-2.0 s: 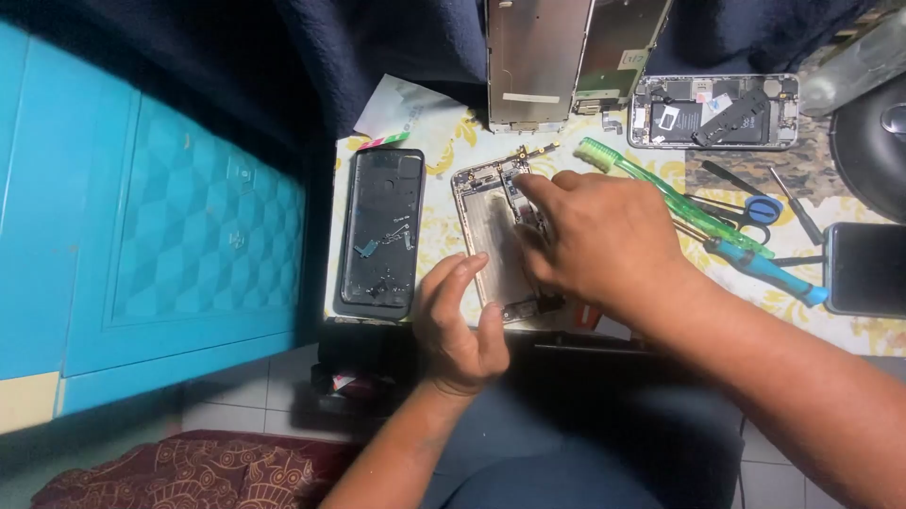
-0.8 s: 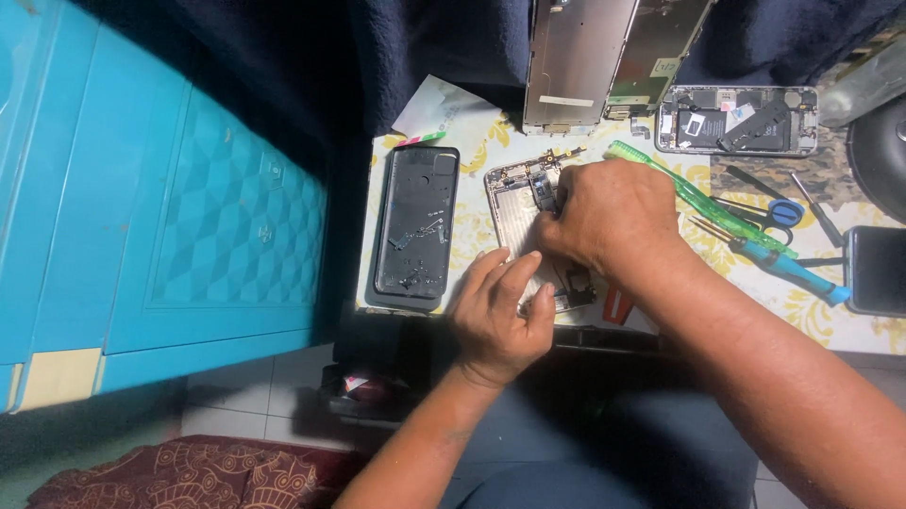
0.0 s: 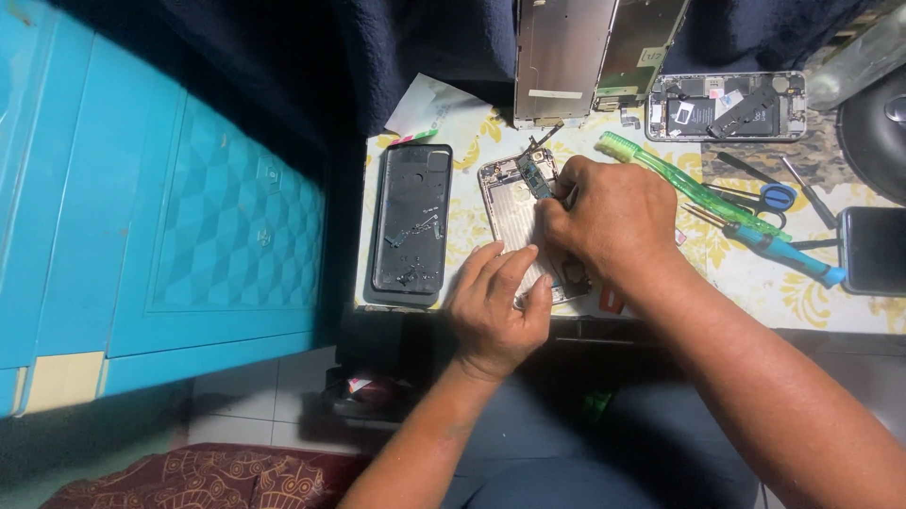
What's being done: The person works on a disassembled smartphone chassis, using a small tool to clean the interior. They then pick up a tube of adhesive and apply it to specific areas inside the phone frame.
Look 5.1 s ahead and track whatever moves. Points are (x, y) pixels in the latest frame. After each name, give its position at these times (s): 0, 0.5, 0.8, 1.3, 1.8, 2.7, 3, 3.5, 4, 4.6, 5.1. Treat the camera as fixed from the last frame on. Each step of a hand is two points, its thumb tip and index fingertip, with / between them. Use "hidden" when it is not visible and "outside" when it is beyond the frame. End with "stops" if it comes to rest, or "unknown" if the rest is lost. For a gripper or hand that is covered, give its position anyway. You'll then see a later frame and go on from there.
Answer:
narrow phone logic board: (539, 184) (541, 186) (558, 179) (462, 195) (396, 189) (404, 188) stops
empty metal phone chassis: (527, 229) (528, 232) (532, 232) (537, 247) (520, 247) (524, 252) (528, 230) (536, 231) (537, 228) stops
left hand: (546, 277)/(536, 252) (548, 278)/(537, 255) (545, 278)/(537, 255) (536, 280)/(540, 270) (507, 335)/(540, 280) (540, 279)/(533, 279) (533, 284)/(531, 277) (522, 276)/(537, 273) (546, 289)/(542, 274) (608, 305)/(599, 280) (549, 292)/(546, 281)
right hand: (555, 202)/(569, 194) (564, 194)/(573, 198) (572, 191)/(580, 199) (486, 201)/(490, 204) (418, 185)/(419, 189) (420, 185)/(447, 164) (488, 130)/(474, 127) (683, 277)/(674, 275) (689, 291)/(678, 300) (783, 302)/(717, 283) (649, 278)/(658, 256)

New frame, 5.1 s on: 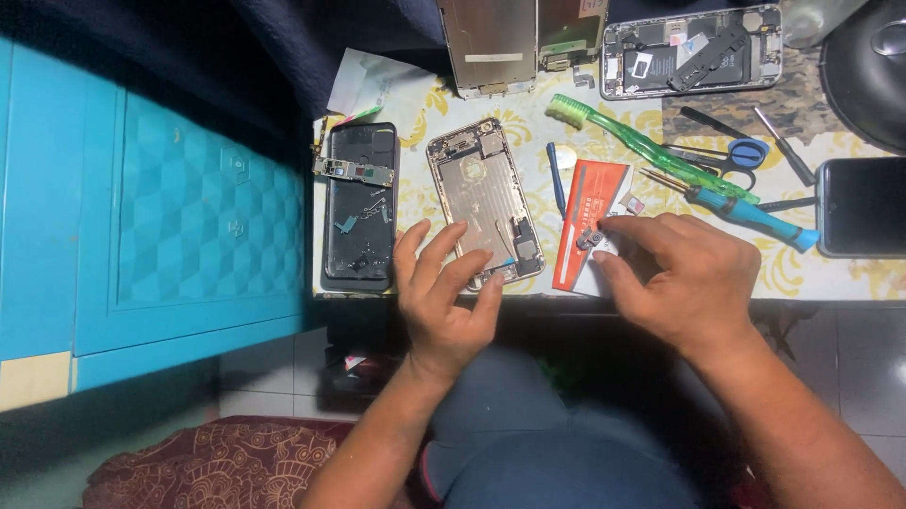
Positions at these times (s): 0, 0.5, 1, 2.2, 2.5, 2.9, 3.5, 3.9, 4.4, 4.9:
round silver coin: (565, 157) (565, 157) (565, 157) (565, 157) (565, 157) (565, 157) (548, 158) (537, 158) (548, 161) (549, 161)
small phone camera module: (590, 239) (588, 242) (594, 238) (607, 228) (600, 233) stops
left hand: (493, 270)/(486, 259) (491, 281)/(488, 272) (493, 282)/(485, 271) (474, 265)/(441, 228) (486, 274)/(466, 245) (524, 228)/(532, 199) (545, 196)/(542, 167) (544, 176)/(530, 150) (546, 175)/(537, 152) (558, 178)/(536, 151)
right hand: (600, 249)/(610, 225) (600, 240)/(604, 229) (607, 234)/(618, 225) (621, 232)/(630, 216) (614, 232)/(623, 218) (619, 230)/(616, 215) (618, 222)/(621, 213) (619, 230)/(619, 219) stops

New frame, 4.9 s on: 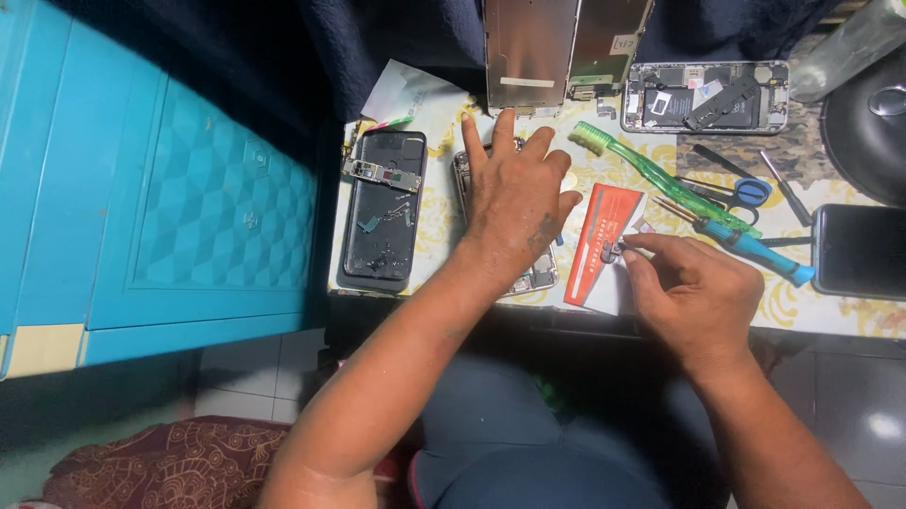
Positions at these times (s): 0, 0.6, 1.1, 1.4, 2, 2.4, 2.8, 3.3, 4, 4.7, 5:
round silver coin: (569, 181) hidden hidden hidden (549, 221) (553, 243) (543, 243) (542, 238) (527, 267) (482, 222) (492, 193)
left hand: (577, 197)/(559, 170) (567, 182)/(560, 165) (563, 180)/(559, 170) (553, 170)/(566, 169) (544, 218)/(535, 202) (552, 239)/(550, 207) (534, 235)/(545, 220) (527, 238)/(529, 239) (519, 269)/(515, 261) (477, 229)/(476, 208) (491, 204)/(493, 187)
right hand: (636, 250)/(632, 241) (634, 252)/(634, 241) (633, 253)/(633, 242) (633, 252)/(636, 241) (653, 255)/(652, 242) (555, 251)/(557, 227) (557, 231)/(552, 233) (551, 221)/(540, 226) (539, 271)/(535, 265) (617, 257)/(613, 244) (613, 264)/(608, 258)

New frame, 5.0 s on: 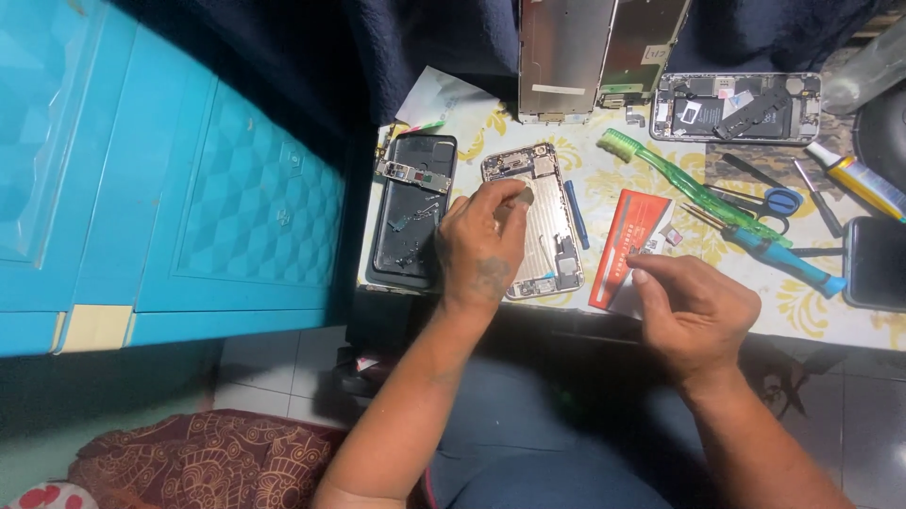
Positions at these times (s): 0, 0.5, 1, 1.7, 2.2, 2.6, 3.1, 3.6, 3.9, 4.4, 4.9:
left hand: (521, 207)/(524, 190) (529, 198)/(532, 177) (523, 196)/(527, 176) (542, 210)/(535, 194) (548, 222)/(527, 195) (537, 222)/(524, 192) (532, 228)/(527, 199) (530, 227)/(531, 191) (531, 228)/(520, 204) (543, 270)/(537, 257) (542, 268)/(538, 256)
right hand: (642, 269)/(637, 262) (640, 270)/(633, 261) (637, 270)/(630, 261) (641, 269)/(634, 259) (639, 270)/(634, 259) (641, 271)/(634, 261) (635, 272)/(631, 262) (634, 274)/(629, 264) (625, 280)/(622, 270) (570, 250)/(570, 220) (531, 227)/(524, 187)

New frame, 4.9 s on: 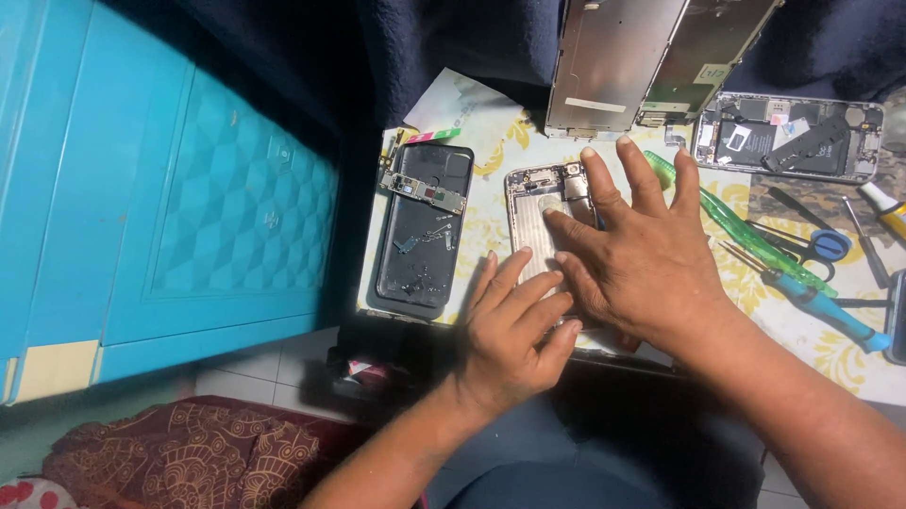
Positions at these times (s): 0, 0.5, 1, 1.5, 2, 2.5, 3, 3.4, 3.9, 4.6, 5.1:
left hand: (573, 317)/(569, 301) (549, 301)/(555, 297) (545, 243)/(554, 198) (546, 253)/(552, 200) (543, 257)/(551, 205) (546, 256)/(552, 204) (551, 252)/(554, 204) (557, 257)/(554, 204) (553, 252)/(552, 206) (584, 309)/(573, 276) (585, 309)/(568, 278)
right hand: (558, 262)/(552, 215) (561, 252)/(554, 213) (568, 258)/(556, 212) (563, 257)/(554, 209) (562, 258)/(557, 209) (567, 251)/(562, 217) (585, 251)/(576, 223) (588, 252)/(578, 221) (593, 254)/(585, 223) (588, 179)/(578, 148) (585, 164)/(568, 134)

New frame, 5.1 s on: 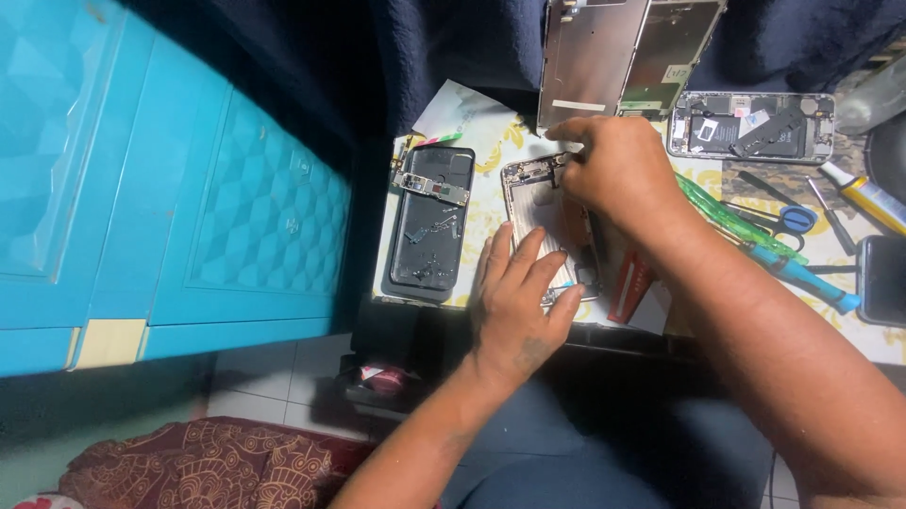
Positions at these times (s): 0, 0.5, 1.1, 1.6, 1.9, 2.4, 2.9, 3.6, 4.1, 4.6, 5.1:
round silver coin: (542, 195) (542, 195) (542, 195) (540, 196) (538, 197) (538, 210) (535, 213) (534, 212) (533, 211) stops
left hand: (579, 283)/(562, 257) (576, 283)/(561, 261) (576, 280)/(561, 257) (535, 236)/(468, 183) (544, 194)/(528, 182) (552, 199)/(538, 190) (553, 205)/(536, 195) (547, 198)/(540, 194) (550, 204)/(537, 195) (552, 208)/(537, 197) (545, 203)/(528, 190)
right hand: (574, 159)/(558, 134) (578, 152)/(561, 125) (574, 178)/(565, 114) (598, 167)/(587, 94) (581, 184)/(573, 106) (577, 196)/(568, 120) (565, 203)/(563, 121) (556, 209)/(558, 118) (556, 211)/(555, 117) (557, 212)/(559, 122) (560, 202)/(562, 116)

